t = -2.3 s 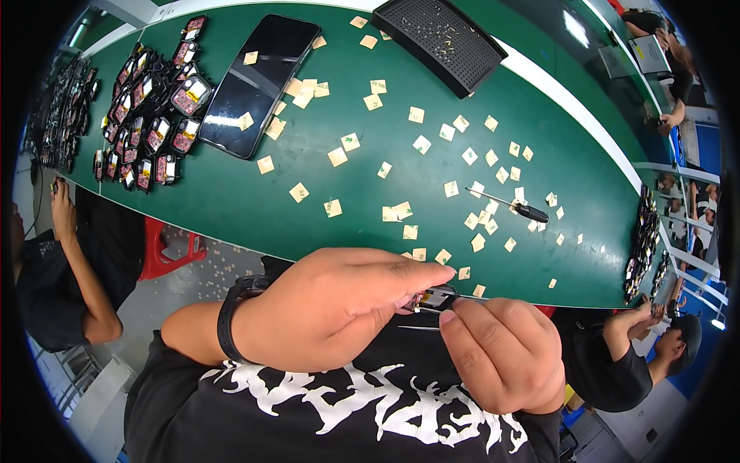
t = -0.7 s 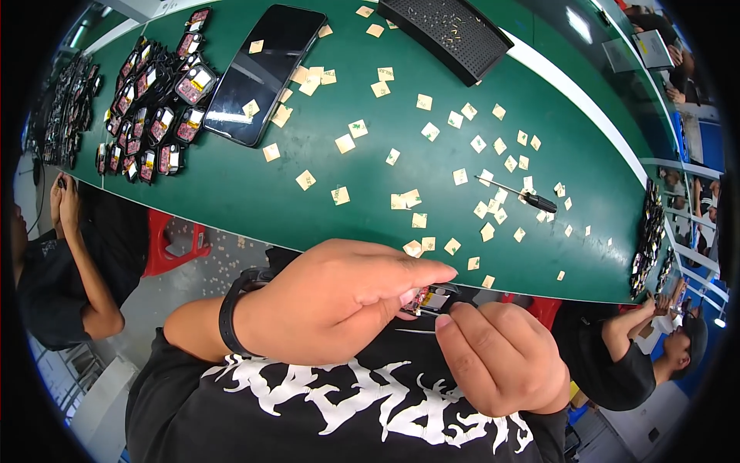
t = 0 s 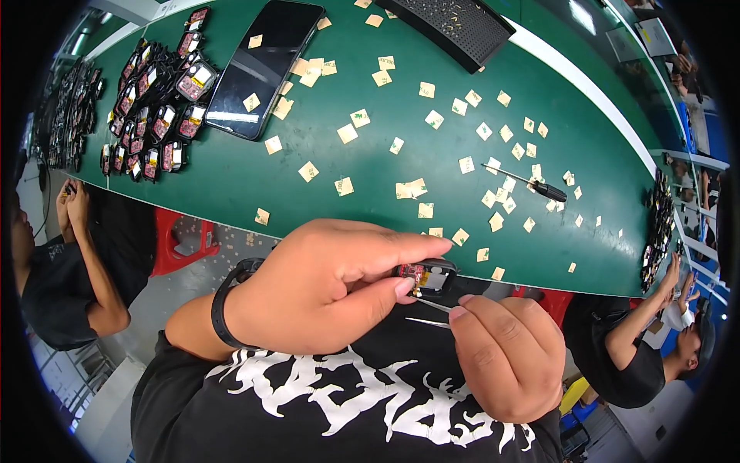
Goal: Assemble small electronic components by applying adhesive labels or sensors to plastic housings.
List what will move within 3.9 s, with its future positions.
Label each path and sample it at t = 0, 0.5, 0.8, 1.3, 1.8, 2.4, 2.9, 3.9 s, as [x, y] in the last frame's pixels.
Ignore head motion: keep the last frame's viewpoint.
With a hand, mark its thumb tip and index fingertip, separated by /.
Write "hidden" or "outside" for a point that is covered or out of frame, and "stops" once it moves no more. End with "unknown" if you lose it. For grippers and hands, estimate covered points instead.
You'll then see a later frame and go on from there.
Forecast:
metal tweezers: [442, 317] [435, 310] [452, 308] [551, 276] hidden hidden hidden [405, 370]
black plastic housing with circuit board: [425, 279] [430, 290] [418, 273] [140, 67] [160, 28] outside stops
black plastic housing with circuit board: hidden [647, 201] [647, 201] [647, 201] [647, 201] [634, 201] [637, 199] [356, 311]
left hand: [391, 285]/[441, 245] [379, 290]/[447, 264] [379, 291]/[437, 252] [146, 73]/[140, 59] [128, 64]/[125, 64] outside [471, 342]/[469, 323] [369, 303]/[380, 268]
right hand: [465, 327]/[466, 308] [462, 332]/[458, 308] [481, 321]/[477, 307] [549, 286]/[557, 273] [612, 250]/[614, 248] [625, 197]/[632, 206] [624, 195]/[636, 209] [401, 341]/[390, 323]

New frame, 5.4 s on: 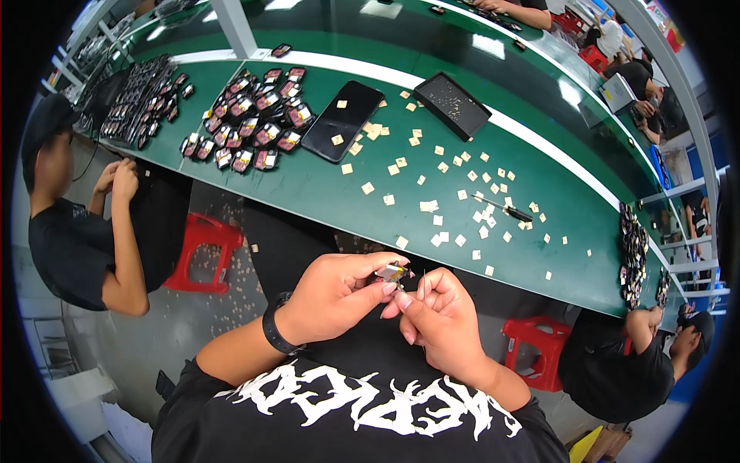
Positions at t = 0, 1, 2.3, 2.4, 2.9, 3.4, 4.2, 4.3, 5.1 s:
black plastic housing with circuit board: [392, 273] [466, 239] [520, 247] [519, 252] [508, 237] [428, 171] [454, 154] [463, 157] [316, 194]
left hand: [386, 289]/[403, 263] [448, 269]/[465, 253] [486, 274]/[507, 255] [485, 279]/[506, 263] [490, 261]/[495, 254] [413, 196]/[414, 180] [407, 211]/[429, 172] [411, 216]/[436, 175] [292, 207]/[296, 191]
right hand: [404, 295]/[419, 295] [469, 261]/[471, 262] [495, 272]/[507, 271] [493, 275]/[503, 267] [558, 267]/[542, 274] [547, 275]/[532, 288] [518, 275]/[518, 280] [518, 275]/[517, 280] [582, 265]/[575, 272]

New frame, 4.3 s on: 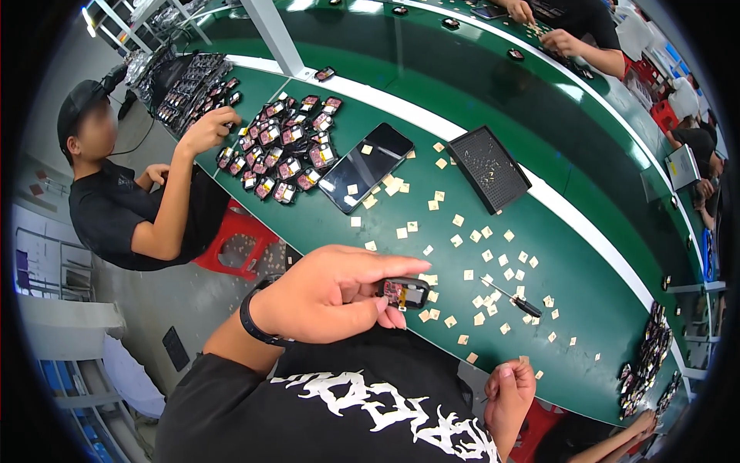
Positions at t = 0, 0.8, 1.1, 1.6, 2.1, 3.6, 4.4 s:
black plastic housing with circuit board: [405, 292] [304, 236] [274, 203] [289, 190] [313, 202] stops
black plastic housing with circuit board: [624, 370] [624, 370] [624, 370] [620, 373] [541, 339] [522, 351] [521, 344]
left hand: [378, 304]/[421, 267] [303, 242]/[310, 227] [283, 206]/[283, 199] [298, 196]/[292, 182] [513, 333]/[523, 300] [506, 364]/[524, 338] [509, 349]/[525, 334]
right hand: [506, 365]/[504, 370] [585, 368]/[576, 371] [608, 382]/[620, 381] [608, 375]/[625, 368] [531, 353]/[554, 331] [509, 368]/[521, 354] [531, 391]/[519, 390]

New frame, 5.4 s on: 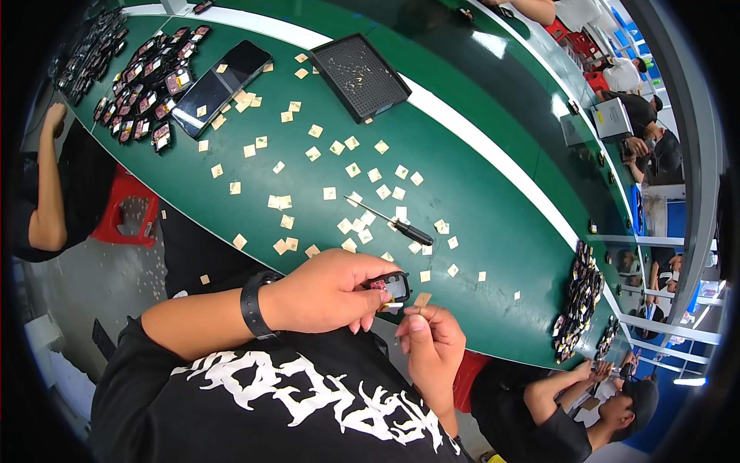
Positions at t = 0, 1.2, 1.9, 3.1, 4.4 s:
black plastic housing with circuit board: [390, 287] [397, 285] [388, 288] [352, 278] [137, 137]
black plastic housing with circuit board: hidden hidden [555, 310] [550, 306] [98, 184]
left hand: [388, 297]/[407, 287] [380, 292]/[404, 282] [373, 297]/[400, 288] [353, 278]/[358, 276] [196, 224]/[217, 168]
right hand: [405, 320]/[402, 314] [398, 302]/[405, 298] [388, 291]/[408, 280] [536, 316]/[549, 309] [411, 282]/[415, 274]

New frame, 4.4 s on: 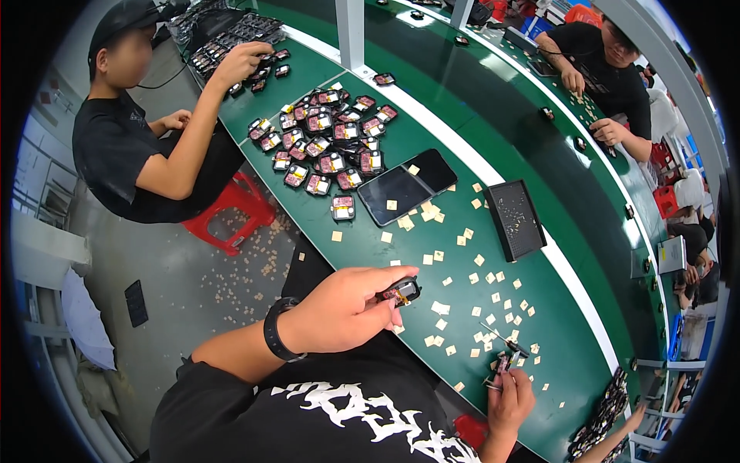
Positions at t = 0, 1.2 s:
black plastic housing with circuit board: [400, 292] [414, 332]
black plastic housing with circuit board: [502, 365] [487, 350]
left hand: [386, 307]/[418, 270] [381, 354]/[440, 325]
right hand: [496, 377]/[504, 373] [419, 360]/[412, 348]

